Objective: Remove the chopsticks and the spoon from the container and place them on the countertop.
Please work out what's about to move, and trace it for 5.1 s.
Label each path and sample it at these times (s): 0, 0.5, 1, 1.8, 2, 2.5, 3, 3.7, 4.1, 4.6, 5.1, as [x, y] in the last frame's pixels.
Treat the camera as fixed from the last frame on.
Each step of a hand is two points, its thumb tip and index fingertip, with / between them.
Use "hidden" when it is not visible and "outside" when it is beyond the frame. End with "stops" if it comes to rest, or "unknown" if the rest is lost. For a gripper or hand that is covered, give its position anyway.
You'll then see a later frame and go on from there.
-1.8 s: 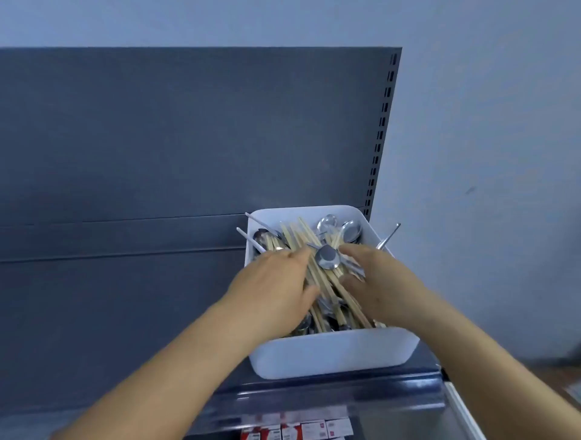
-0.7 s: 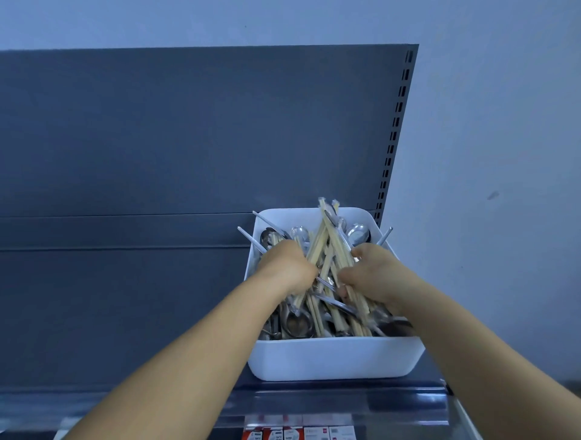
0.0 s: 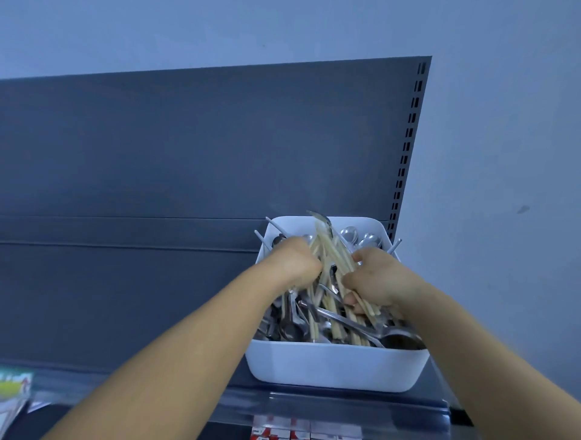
bunch of wrapped chopsticks: [314, 254] [281, 244] [261, 247] [151, 234] [136, 248] [119, 291] stops
bunch of wrapped chopsticks: [350, 272] [332, 264] [339, 274] [201, 255] [186, 269] [184, 291] stops
bunch of metal spoons: hidden hidden hidden hidden hidden hidden hidden [289, 268] [284, 242] [290, 246] [279, 244]
bunch of metal spoons: hidden hidden hidden hidden hidden hidden hidden [353, 324] [338, 322] [336, 309] [332, 282]
left hand: [306, 264]/[308, 264] [267, 262]/[265, 265] [228, 255]/[219, 258] [113, 258]/[116, 262] [106, 263]/[106, 271] [129, 278]/[131, 246] [257, 273]/[260, 234] [291, 299]/[288, 260] [274, 257]/[273, 261] [274, 252]/[283, 253] [265, 244]/[266, 248]
right hand: [353, 282]/[344, 274] [324, 268]/[322, 268] [344, 282]/[337, 272] [185, 267]/[187, 260] [179, 273]/[177, 276] [168, 276]/[196, 252] [268, 265]/[280, 239] [346, 304]/[344, 305] [321, 309]/[323, 309] [329, 293]/[336, 303] [329, 259]/[336, 273]

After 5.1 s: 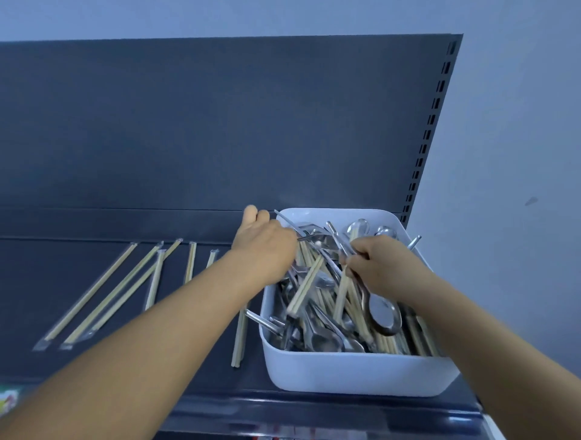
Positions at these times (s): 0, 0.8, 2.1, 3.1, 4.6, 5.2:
bunch of metal spoons: [304, 243] [111, 245] outside outside stops
bunch of metal spoons: [368, 286] [161, 255] outside outside stops
left hand: [278, 240]/[280, 245] [23, 246]/[3, 266] outside outside [322, 270]/[316, 257] [319, 253]/[330, 222]
right hand: [350, 256]/[362, 273] [119, 218]/[119, 240] outside outside [352, 279]/[365, 264] [373, 283]/[366, 270]

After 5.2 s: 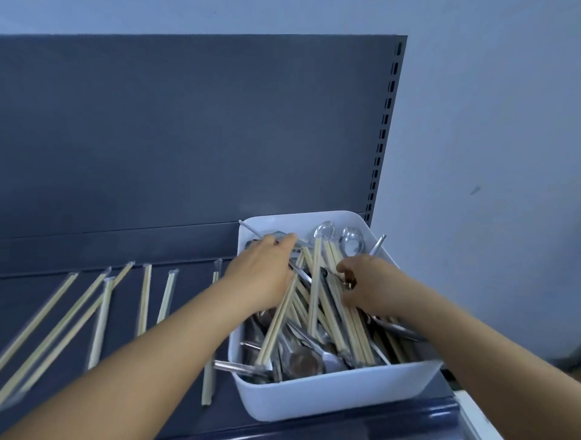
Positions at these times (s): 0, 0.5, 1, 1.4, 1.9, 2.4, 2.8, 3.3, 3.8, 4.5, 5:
bunch of metal spoons: hidden [303, 269] [293, 269] [294, 263] [291, 279] [297, 284] [292, 252] [258, 203] outside outside outside
bunch of metal spoons: hidden [368, 269] [366, 271] [369, 274] [366, 293] [364, 312] [367, 268] [362, 223] [157, 226] outside outside
left hand: [287, 264]/[296, 230] [294, 268]/[306, 264] [292, 265]/[282, 280] [274, 276]/[275, 273] [268, 284]/[267, 290] [270, 284]/[275, 301] [257, 252]/[265, 265] [201, 201]/[214, 216] outside outside outside
right hand: [345, 289]/[337, 276] [366, 265]/[368, 234] [358, 284]/[363, 252] [353, 278]/[370, 232] [355, 283]/[362, 282] [343, 296]/[364, 297] [361, 246]/[387, 251] [361, 183]/[373, 197] [121, 177]/[145, 196] outside outside

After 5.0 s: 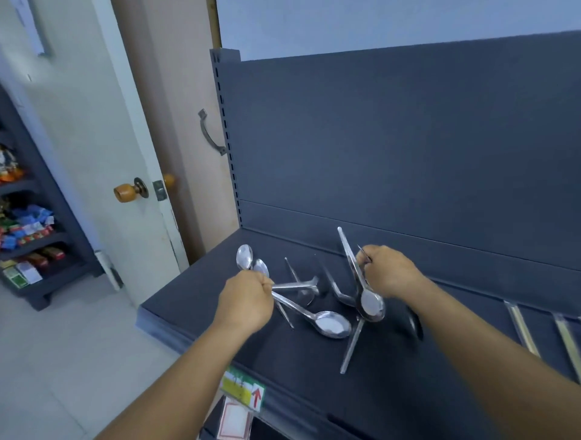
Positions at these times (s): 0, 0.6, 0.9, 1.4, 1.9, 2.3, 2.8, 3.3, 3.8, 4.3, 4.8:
bunch of metal spoons: [301, 301] [287, 293] stops
left hand: [263, 282]/[273, 295] [319, 312]/[319, 278] [396, 394]/[394, 327] outside unknown
right hand: [372, 267]/[360, 270] [364, 309]/[372, 283] [417, 411]/[438, 347] outside unknown

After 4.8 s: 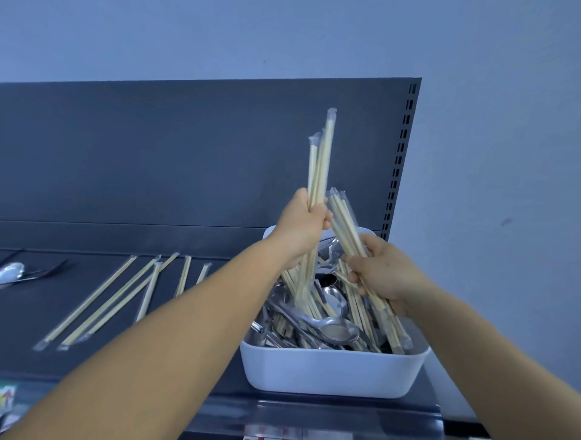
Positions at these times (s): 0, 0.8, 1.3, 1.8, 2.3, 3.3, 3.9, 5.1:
bunch of wrapped chopsticks: [316, 204] [134, 276] [141, 306] stops
bunch of wrapped chopsticks: [365, 268] [217, 279] [198, 297] stops
bunch of metal spoons: hidden hidden hidden hidden [312, 327] [305, 306] [306, 304] [293, 279]
bunch of metal spoons: hidden hidden hidden hidden hidden hidden [311, 278] [321, 258]
left hand: [319, 206]/[327, 203] [134, 269]/[144, 260] [154, 281]/[153, 246] [260, 274]/[261, 229] [289, 327]/[296, 302] [302, 288]/[290, 254] [295, 285]/[296, 287] [288, 249]/[272, 255]
right hand: [349, 257]/[340, 246] [182, 271]/[179, 262] [177, 281]/[200, 263] [268, 265]/[277, 239] [319, 310]/[322, 275] [309, 317]/[316, 318] [324, 296]/[312, 296] [322, 259]/[331, 256]

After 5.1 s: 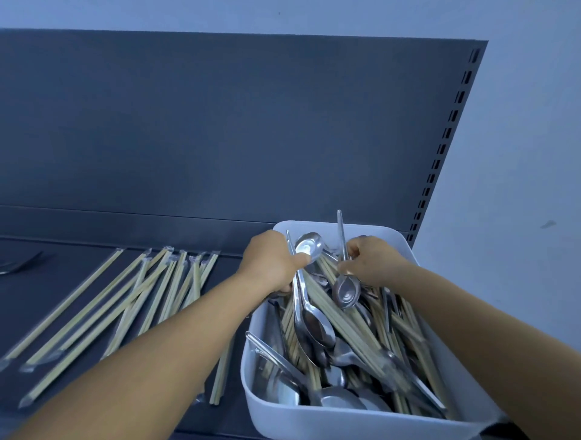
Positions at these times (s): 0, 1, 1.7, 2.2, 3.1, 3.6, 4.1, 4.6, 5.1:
bunch of metal spoons: [307, 290] [271, 226] outside outside outside outside outside hidden hidden
bunch of metal spoons: [345, 270] [351, 211] outside outside outside outside outside hidden hidden
left hand: [303, 254]/[284, 262] [271, 170]/[242, 193] outside outside outside outside outside outside/[163, 351] [308, 314]/[315, 265]
right hand: [342, 265]/[354, 264] [343, 196]/[338, 203] outside outside outside outside outside outside/[234, 386] [340, 331]/[361, 292]

